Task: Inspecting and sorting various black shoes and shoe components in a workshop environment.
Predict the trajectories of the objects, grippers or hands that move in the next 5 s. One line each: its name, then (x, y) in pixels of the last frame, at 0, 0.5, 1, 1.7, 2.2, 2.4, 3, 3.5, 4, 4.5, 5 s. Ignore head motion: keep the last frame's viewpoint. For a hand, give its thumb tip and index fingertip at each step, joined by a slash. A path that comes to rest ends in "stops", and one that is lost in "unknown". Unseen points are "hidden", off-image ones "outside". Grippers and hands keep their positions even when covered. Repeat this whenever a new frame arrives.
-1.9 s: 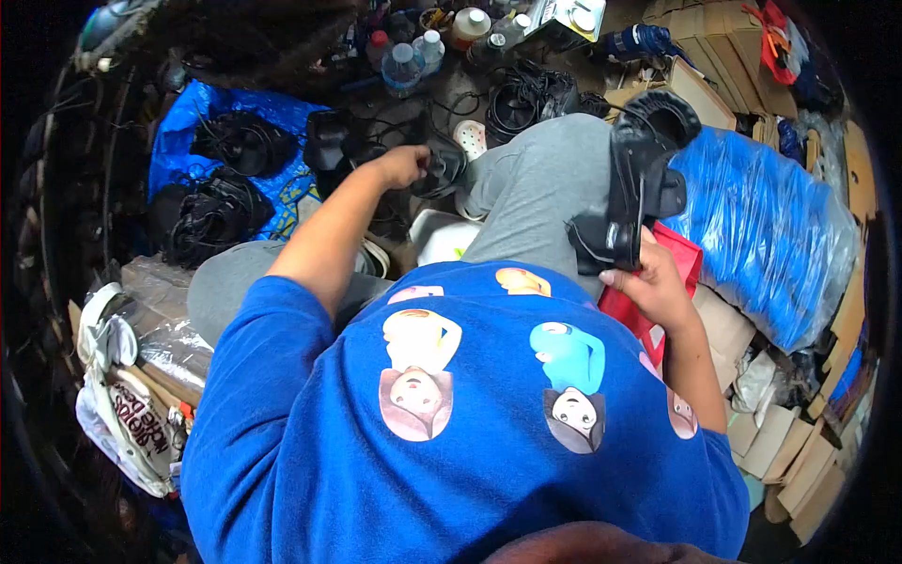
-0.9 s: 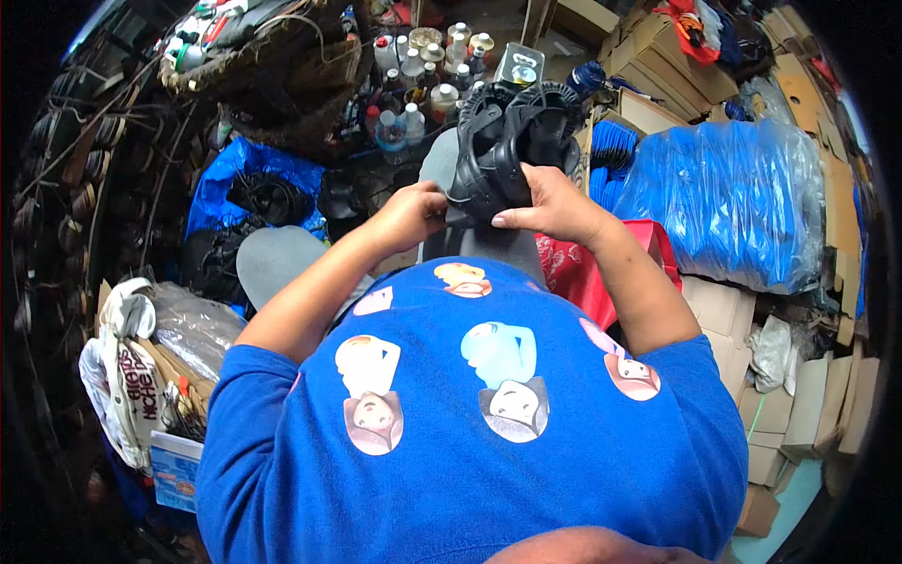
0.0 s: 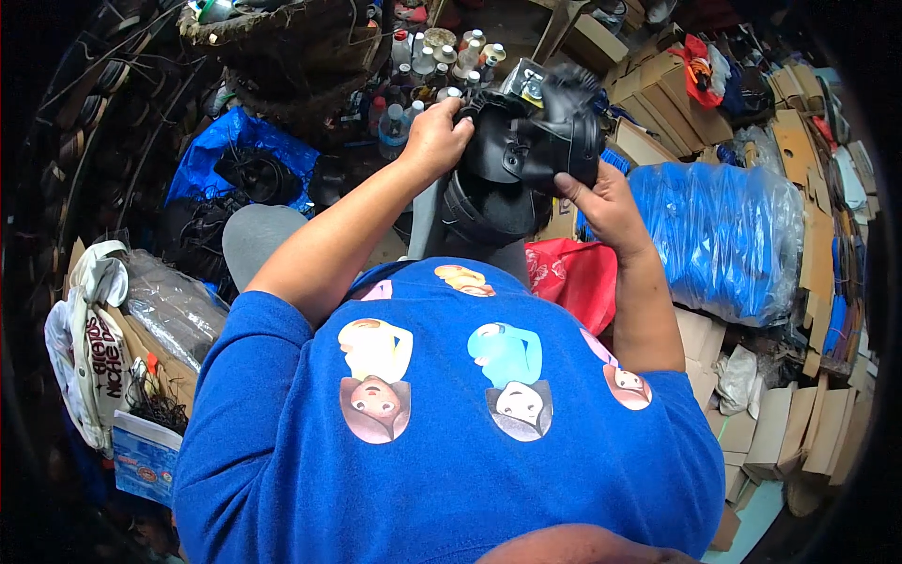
stack of black leather shoe uppers: (543, 138) (514, 158) (504, 162) (473, 163) (470, 158) (484, 158) (497, 170) (511, 178) (493, 178) (500, 180) (502, 186)
left hand: (470, 120)/(463, 110) (459, 123)/(453, 114) (401, 44)/(384, 32) (477, 263)/(473, 238) (482, 222)/(475, 215) (499, 264)/(477, 241) (513, 279)/(499, 254) (498, 184)/(480, 181) (477, 91)/(487, 100) outside (615, 51)/(602, 73)
right hand: (557, 181)/(548, 160) (474, 262)/(502, 229) (471, 261)/(478, 231) (515, 159)/(505, 138) (539, 144)/(526, 145) (548, 130)/(536, 123) (543, 137)/(542, 145) (557, 116)/(547, 119) (562, 119)/(551, 120) (556, 110)/(545, 109) (536, 127)/(522, 137)

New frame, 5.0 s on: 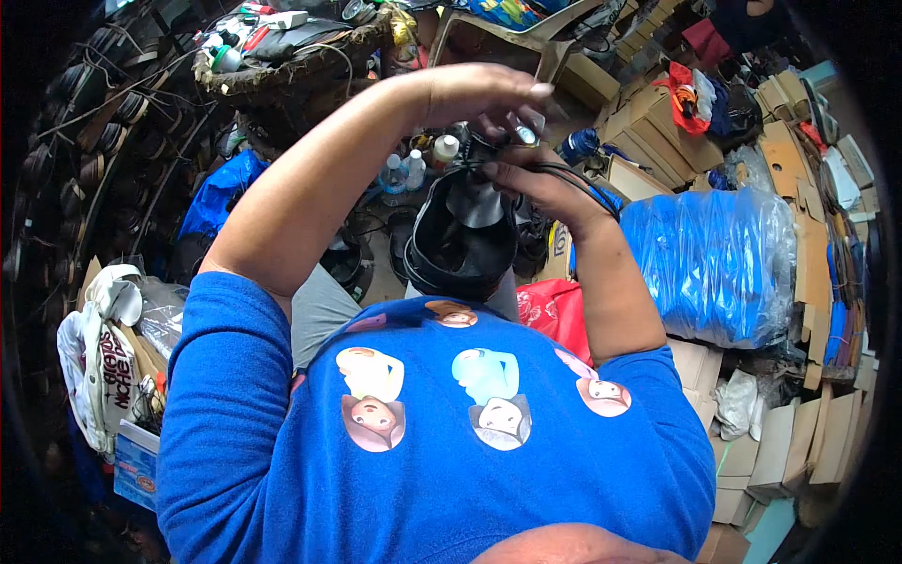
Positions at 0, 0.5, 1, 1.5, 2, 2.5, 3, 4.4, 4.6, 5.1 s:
left hand: (551, 92)/(551, 113) (479, 162)/(496, 153) (438, 89)/(444, 78) (431, 182)/(444, 159) (445, 170)/(436, 171) (448, 201)/(443, 190) (497, 153)/(513, 136) (491, 165)/(504, 150) (493, 168)/(499, 158) (496, 146)/(494, 164)
right hand: (492, 169)/(486, 179) (498, 159)/(505, 148) (532, 181)/(536, 195) (535, 300)/(530, 304) (545, 213)/(539, 226) (483, 161)/(474, 152) (516, 145)/(495, 143) (506, 177)/(515, 160) (511, 183)/(513, 170) (494, 173)/(503, 165)

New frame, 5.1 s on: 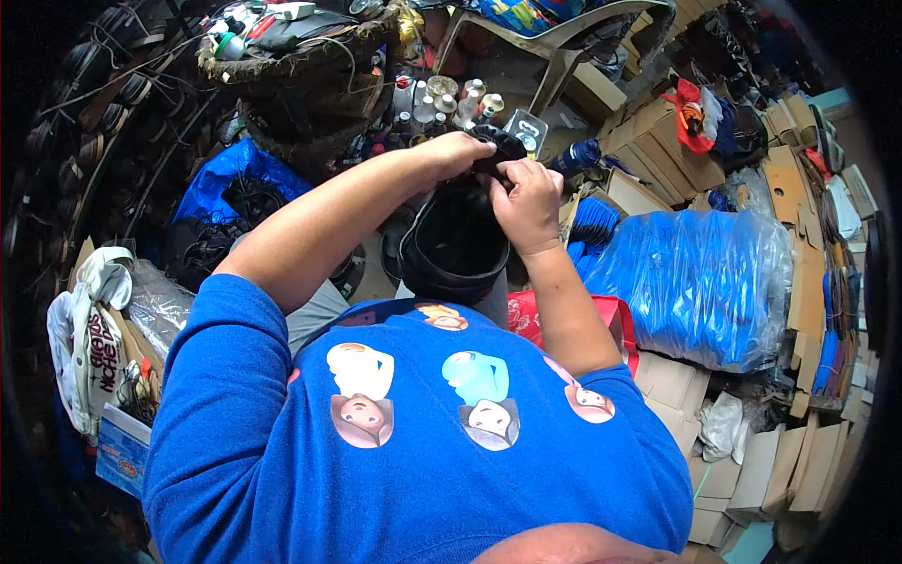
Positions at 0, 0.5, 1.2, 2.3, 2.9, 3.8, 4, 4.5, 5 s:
stack of black leather shoe uppers: (458, 228) (466, 226) (466, 230) (198, 188) (237, 199) (267, 198) (261, 189) stops
left hand: (494, 153)/(491, 170) (496, 154)/(492, 145) (495, 158)/(483, 137) (196, 176)/(202, 169) (265, 216)/(263, 207) (297, 201)/(287, 203) (292, 206)/(280, 202) (321, 189)/(318, 182) (383, 303)/(393, 294)
right hand: (490, 180)/(500, 172) (496, 189)/(501, 194) (507, 226)/(507, 237) (474, 211)/(477, 206) (500, 217)/(507, 219) (509, 216)/(519, 222) (507, 219)/(515, 222) (505, 232)/(510, 233) (528, 242)/(528, 240)

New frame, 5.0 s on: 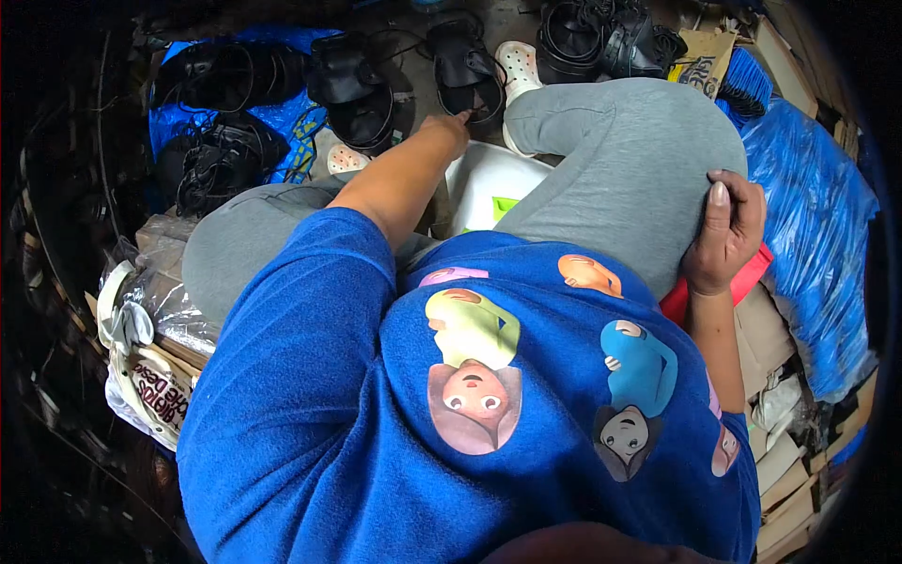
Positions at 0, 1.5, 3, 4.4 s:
black leather shoe upper with laces: (467, 73) (516, 156) (496, 54) (510, 31)
black leather shoe upper: (352, 92) (352, 92) (323, 88) (453, 103)
black leather shoe upper: hidden hidden (363, 138) (371, 101)
left hand: (451, 147)/(462, 128) (517, 280)/(503, 174) (267, 74)/(282, 79) (406, 170)/(400, 154)
right hand: (717, 183)/(715, 174) (723, 311)/(811, 266) (484, 36)/(486, 39) (505, 16)/(499, 15)

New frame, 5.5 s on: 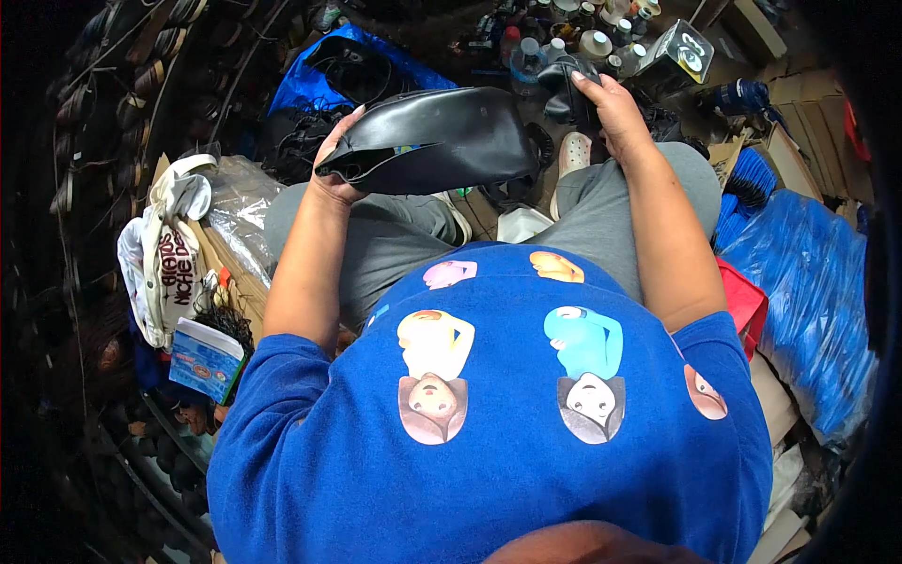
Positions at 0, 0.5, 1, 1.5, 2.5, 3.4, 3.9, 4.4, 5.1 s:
black leather shoe upper with laces: (569, 93) (564, 99) (688, 52) (677, 145) (677, 164) (673, 170) (669, 161) (591, 117) (602, 100)
black leather shoe upper: (430, 141) (422, 143) (573, 78) (634, 188) hidden hidden hidden hidden hidden
left hand: (358, 108)/(388, 108) (350, 121)/(376, 120) (562, 181)/(594, 145) (598, 202)/(594, 135) (660, 108)/(661, 97) (656, 60)/(667, 86) (645, 149)/(625, 120) (594, 174)/(596, 152) (609, 143)/(596, 154)
right hand: (575, 75)/(571, 77) (564, 83)/(564, 88) (692, 99)/(691, 56) (676, 191)/(679, 160) (631, 256)/(646, 229) (636, 274)/(656, 247) (600, 261)/(619, 208) (646, 156)/(639, 137) (665, 137)/(656, 122)

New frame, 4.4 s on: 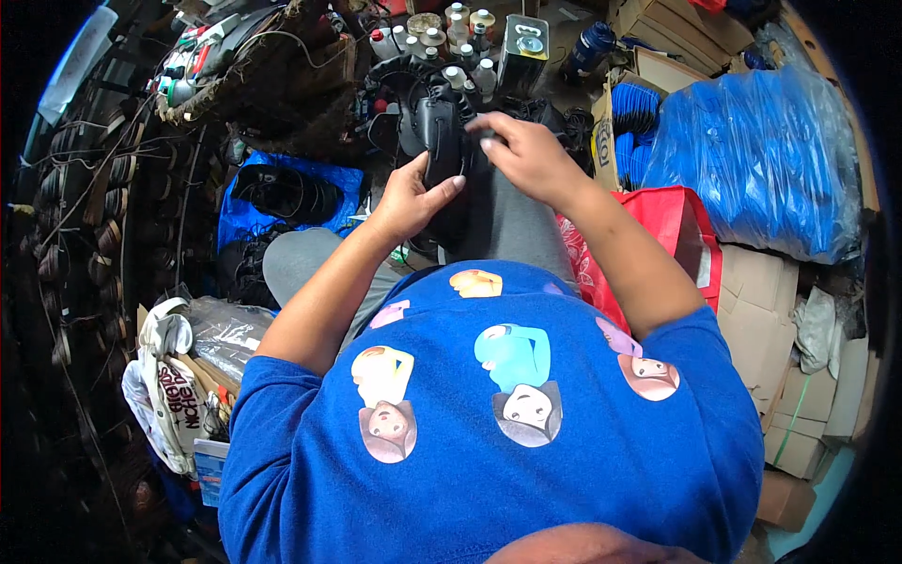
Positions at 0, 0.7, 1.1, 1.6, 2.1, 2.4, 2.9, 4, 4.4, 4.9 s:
black leather shoe upper with laces: (437, 141) (443, 123) (449, 123) (442, 144) (477, 147) (480, 145) (486, 154) (503, 167) (499, 161) (487, 151)
left hand: (463, 182)/(460, 165) (463, 152)/(464, 168) (492, 214)/(476, 182) (499, 251)/(488, 199) (546, 245)/(517, 235) (555, 241)/(528, 232) (432, 162)/(467, 185) (487, 54)/(486, 100) (455, 28)/(484, 44) (330, 105)/(339, 102)
right hand: (490, 144)/(481, 134) (503, 121)/(492, 113) (521, 103)/(510, 103) (577, 128)/(580, 150) (532, 112)/(519, 128) (490, 109)/(508, 116) (514, 61)/(506, 49) (508, 114)/(505, 105) (495, 89)/(487, 70) (604, 88)/(593, 116)

